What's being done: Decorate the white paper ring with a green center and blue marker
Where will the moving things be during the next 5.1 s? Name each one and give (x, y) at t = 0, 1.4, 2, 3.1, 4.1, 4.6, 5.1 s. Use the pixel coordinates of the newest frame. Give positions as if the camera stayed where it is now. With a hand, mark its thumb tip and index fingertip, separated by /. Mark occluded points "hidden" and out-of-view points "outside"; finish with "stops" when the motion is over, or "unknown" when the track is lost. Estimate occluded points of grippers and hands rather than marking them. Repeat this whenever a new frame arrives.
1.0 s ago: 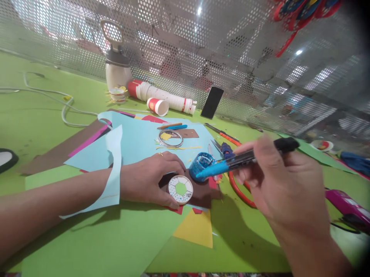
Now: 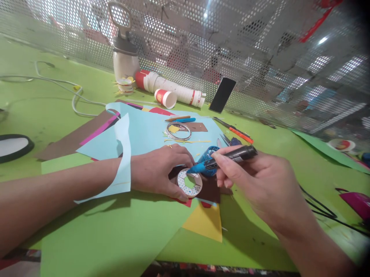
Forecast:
black marker with blue tip: (223, 160) (237, 156) (223, 164) (217, 165) (225, 160) (222, 162) (219, 164)
right hand: (213, 159)/(218, 179) (226, 149)/(228, 166) (213, 157)/(216, 173) (207, 161)/(209, 171) (215, 154)/(218, 171) (212, 154)/(215, 167) (212, 157)/(215, 170)

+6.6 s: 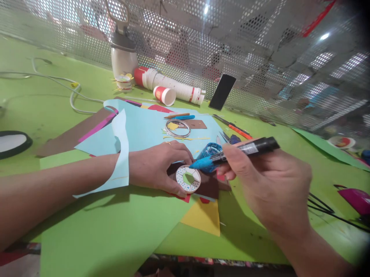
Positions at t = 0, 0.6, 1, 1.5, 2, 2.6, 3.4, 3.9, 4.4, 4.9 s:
black marker with blue tip: (233, 154) (218, 159) (215, 161) (218, 159) (226, 156) (218, 161) (216, 161) (221, 158) (257, 146) (262, 134)
right hand: (221, 147)/(225, 167) (207, 155)/(214, 170) (204, 159)/(209, 171) (211, 155)/(212, 165) (219, 152)/(218, 158) (210, 157)/(211, 165) (202, 160)/(206, 170) (212, 153)/(216, 165) (256, 130)/(249, 151) (263, 118)/(260, 137)

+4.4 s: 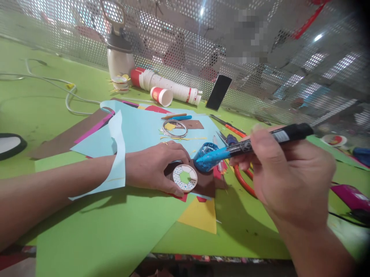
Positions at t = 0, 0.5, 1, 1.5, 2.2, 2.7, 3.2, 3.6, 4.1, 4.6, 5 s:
black marker with blue tip: (251, 145) (256, 133) (224, 145) (223, 144) (269, 131) (244, 143) (223, 153) (217, 157) (213, 159) stops
right hand: (250, 130)/(244, 150) (257, 118)/(255, 136) (215, 140)/(219, 151) (214, 141)/(217, 149) (276, 112)/(268, 131) (251, 122)/(241, 137) (224, 144)/(215, 151) (212, 151)/(211, 158) (206, 155)/(203, 162) (205, 157)/(201, 161) (204, 157)/(201, 161)

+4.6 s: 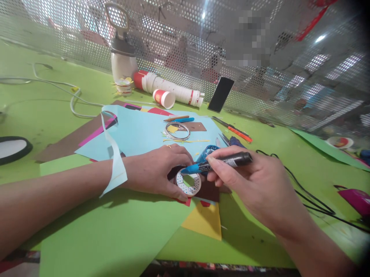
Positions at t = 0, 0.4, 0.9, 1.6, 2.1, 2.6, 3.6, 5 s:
black marker with blue tip: (216, 164) (216, 164) (216, 165) (221, 162) (218, 164) (216, 164) (225, 160) (217, 166)
right hand: (210, 161)/(206, 165) (208, 161)/(205, 165) (208, 161)/(206, 166) (213, 157)/(212, 166) (209, 159)/(208, 165) (207, 160)/(208, 167) (218, 156)/(217, 166) (208, 163)/(209, 169)

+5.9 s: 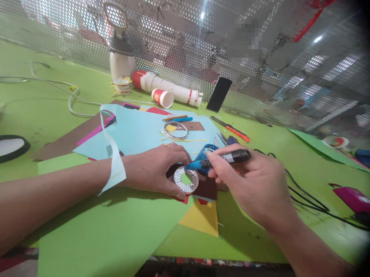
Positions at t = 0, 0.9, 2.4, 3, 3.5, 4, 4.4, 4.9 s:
right hand: (208, 155)/(209, 165) (204, 161)/(210, 173) (207, 157)/(208, 170) (204, 158)/(206, 168) (201, 158)/(209, 173) (213, 152)/(217, 168) (209, 156)/(212, 168) (205, 156)/(209, 168)

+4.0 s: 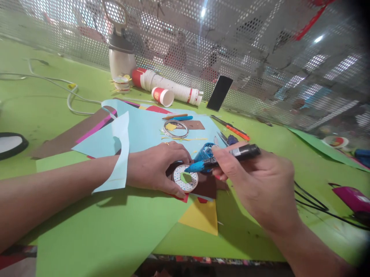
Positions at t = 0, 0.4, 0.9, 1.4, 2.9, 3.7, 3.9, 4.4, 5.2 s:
black marker with blue tip: (223, 159) (217, 160) (215, 161) (217, 160) (216, 160) (217, 162) (215, 162) (214, 166) (215, 166)
right hand: (213, 150)/(217, 167) (209, 154)/(212, 167) (205, 155)/(209, 167) (207, 154)/(211, 168) (209, 152)/(211, 164) (209, 156)/(210, 163) (209, 157)/(209, 165) (207, 164)/(208, 172) (203, 162)/(208, 172)

